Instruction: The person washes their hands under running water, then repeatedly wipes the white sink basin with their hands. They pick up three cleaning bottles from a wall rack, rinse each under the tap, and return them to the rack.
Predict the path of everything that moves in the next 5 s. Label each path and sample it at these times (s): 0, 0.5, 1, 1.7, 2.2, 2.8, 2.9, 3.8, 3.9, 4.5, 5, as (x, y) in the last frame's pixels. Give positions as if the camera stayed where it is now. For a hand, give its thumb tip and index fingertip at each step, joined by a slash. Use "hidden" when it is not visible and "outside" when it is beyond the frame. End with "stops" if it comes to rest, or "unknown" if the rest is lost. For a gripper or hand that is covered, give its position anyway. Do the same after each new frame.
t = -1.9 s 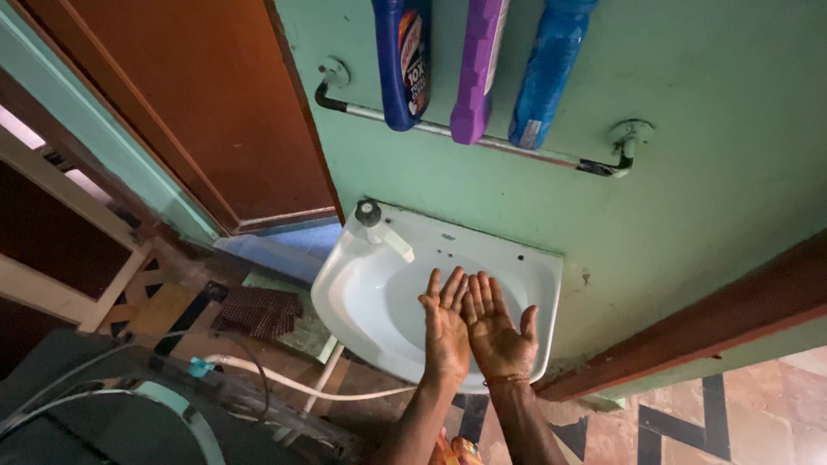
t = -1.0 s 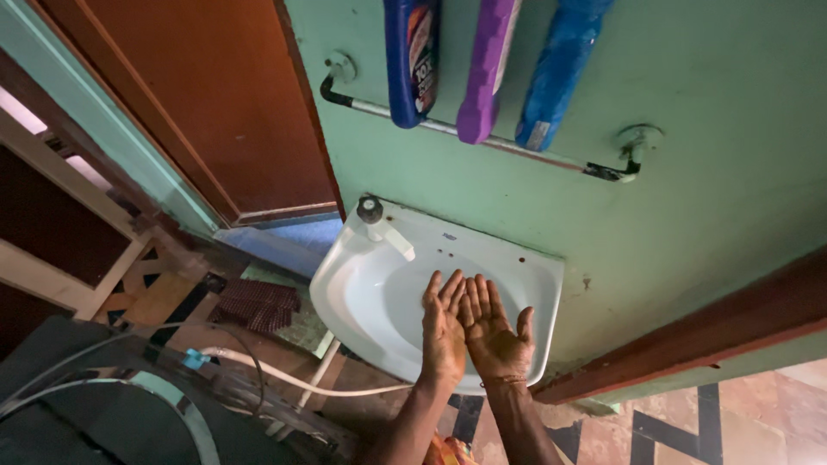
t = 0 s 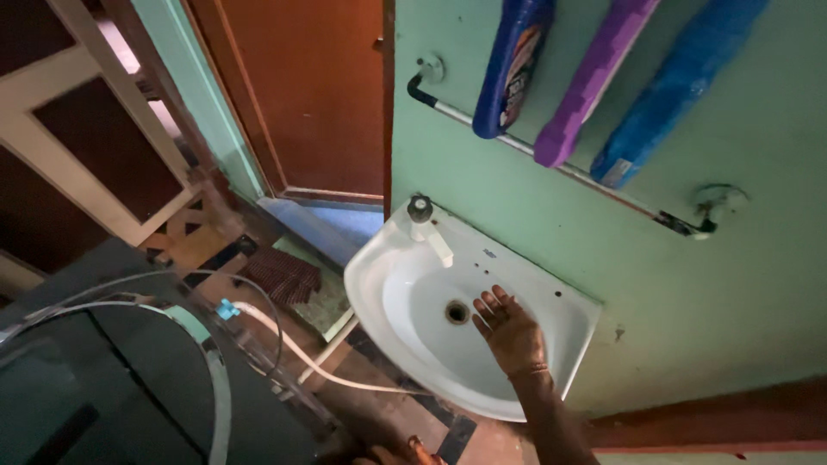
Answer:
left hand: (343, 440)/(341, 399) (276, 387)/(280, 353) (426, 220)/(432, 191) (437, 221)/(425, 191) (442, 274)/(454, 277) (441, 275)/(459, 274) (433, 268)/(447, 268) (428, 270)/(438, 271) (430, 268)/(437, 271) (436, 276)/(443, 264) (442, 344)/(440, 315)
right hand: (514, 301)/(493, 290) (473, 274)/(462, 266) (444, 262)/(444, 256) (445, 266)/(444, 260) (443, 299)/(443, 283) (457, 269)/(455, 262) (449, 271)/(442, 263) (437, 267)/(436, 275) (435, 268)/(433, 273) (453, 271)/(443, 270) (443, 286)/(433, 279)

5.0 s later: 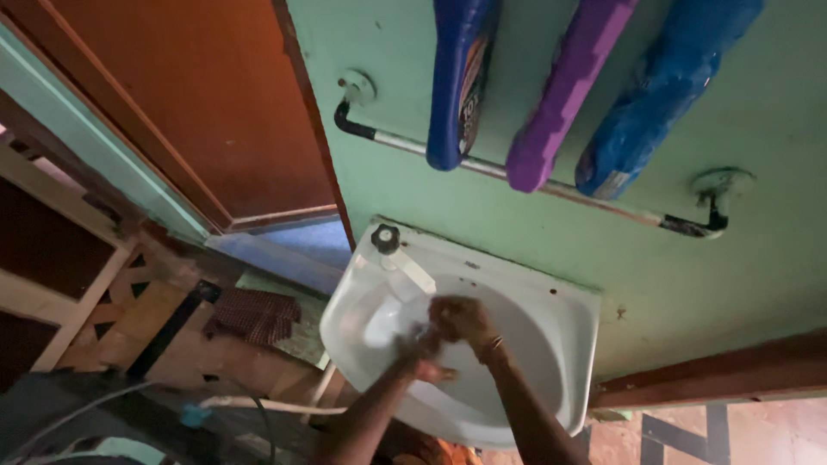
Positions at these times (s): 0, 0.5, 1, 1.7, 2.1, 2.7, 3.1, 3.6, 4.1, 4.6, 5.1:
left hand: (456, 373)/(445, 339) (435, 379)/(425, 342) (420, 368)/(406, 326) (387, 345)/(378, 290) (393, 323)/(385, 265) (415, 306)/(421, 279) (441, 310)/(437, 265) (503, 339)/(534, 305) (550, 366)/(568, 326) (438, 313)/(422, 274) (410, 329)/(400, 272)
right hand: (442, 316)/(430, 309) (449, 306)/(440, 298) (435, 305)/(425, 297) (462, 281)/(456, 275) (449, 292)/(438, 289) (436, 265)/(425, 258) (536, 312)/(524, 298) (565, 346)/(566, 329) (582, 341)/(599, 319) (579, 338)/(592, 316) (582, 335)/(586, 317)

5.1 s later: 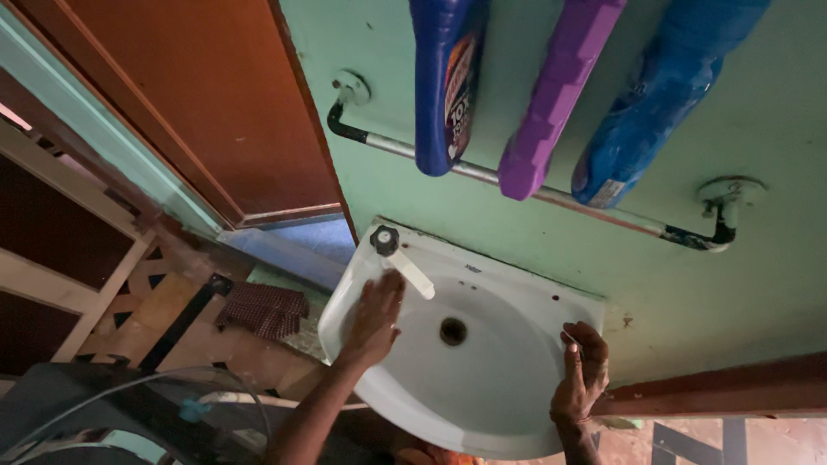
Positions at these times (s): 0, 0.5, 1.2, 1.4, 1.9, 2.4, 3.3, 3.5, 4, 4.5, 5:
left hand: (402, 330)/(393, 273) (384, 304)/(380, 254) (438, 415)/(431, 408) (514, 458)/(520, 428) (434, 398)/(415, 384) (413, 373)/(395, 326) (409, 352)/(407, 315) (492, 437)/(494, 383) (381, 338)/(385, 292) (374, 331)/(381, 274) (373, 322)/(381, 273)
right hand: (575, 342)/(581, 324) (574, 341)/(572, 328) (574, 338)/(560, 333) (570, 339)/(558, 334) (569, 341)/(557, 337) (571, 341)/(556, 337) (555, 337)/(542, 335) (496, 343)/(486, 339) (440, 295)/(427, 289) (439, 261)/(430, 252) (474, 281)/(462, 270)

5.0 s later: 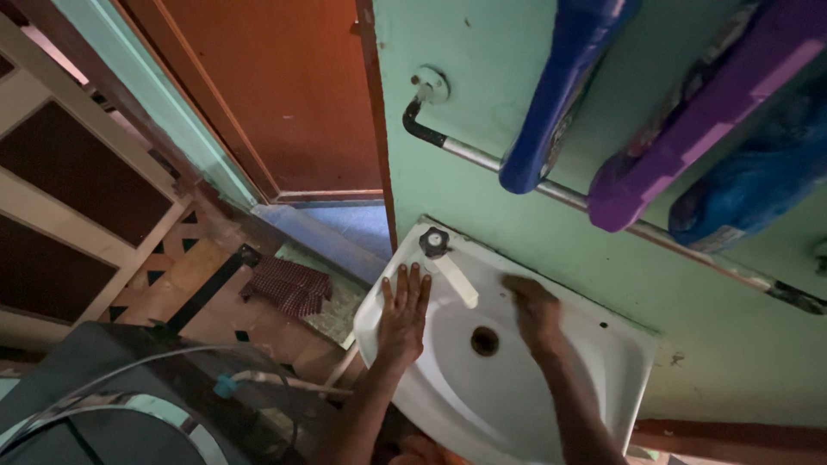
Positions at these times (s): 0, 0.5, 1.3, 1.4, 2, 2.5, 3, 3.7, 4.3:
left hand: (408, 322)/(424, 273) (416, 333)/(429, 273) (430, 348)/(428, 271) (429, 348)/(426, 272) (428, 347)/(426, 271) (425, 349)/(424, 272) (421, 354)/(422, 295) (427, 364)/(421, 322) (484, 397)/(471, 343)
right hand: (520, 293)/(508, 280) (493, 337)/(500, 294) (569, 376)/(556, 323) (571, 389)/(579, 331) (572, 382)/(598, 330) (535, 453)/(537, 411) (472, 430)/(463, 389) (563, 434)/(568, 399) (570, 429)/(570, 413)

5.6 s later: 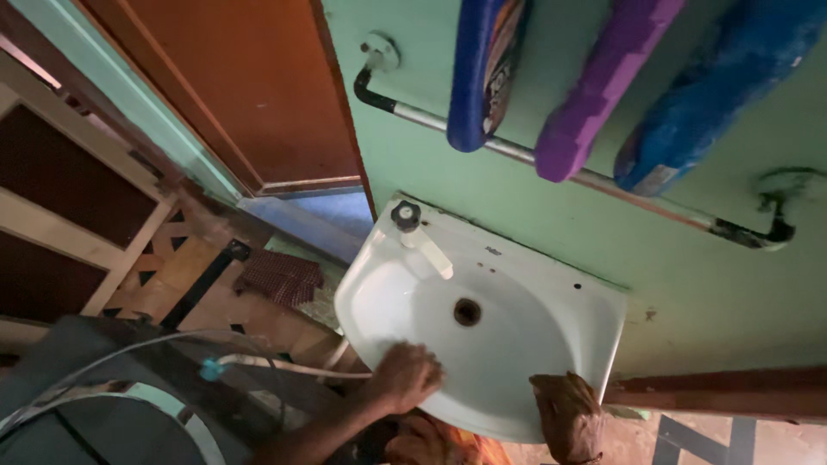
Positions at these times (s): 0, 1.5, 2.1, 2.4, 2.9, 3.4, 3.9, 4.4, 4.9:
left hand: (442, 376)/(430, 372) (401, 307)/(391, 251) (382, 308)/(387, 247) stops
right hand: (541, 386)/(538, 380) (542, 385)/(540, 383) (475, 295)/(459, 290) (436, 274)/(438, 281) (441, 246)/(428, 239) (517, 324)/(530, 279) (453, 273)/(432, 239) (538, 344)/(534, 286) (473, 282)/(455, 254)

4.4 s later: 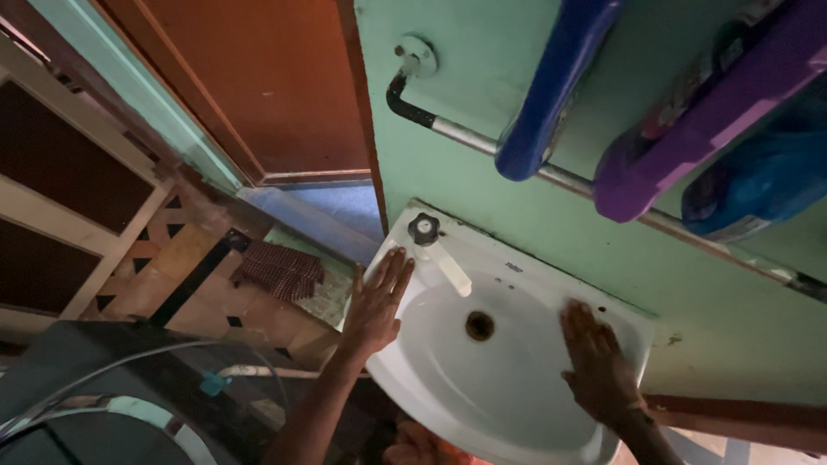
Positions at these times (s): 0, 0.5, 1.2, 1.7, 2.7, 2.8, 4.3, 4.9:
left hand: (395, 319)/(409, 260) (398, 319)/(413, 259) (393, 319)/(419, 267) (391, 319)/(418, 267) (413, 318)/(423, 267) (414, 315)/(421, 266) (412, 317)/(417, 269) (440, 243)/(440, 211)
right hand: (564, 369)/(563, 308) (495, 300)/(476, 270) (567, 364)/(584, 316) (566, 368)/(598, 331) (505, 452)/(494, 414) (453, 428)/(445, 390) (492, 334)/(477, 318) (471, 291)/(459, 280)

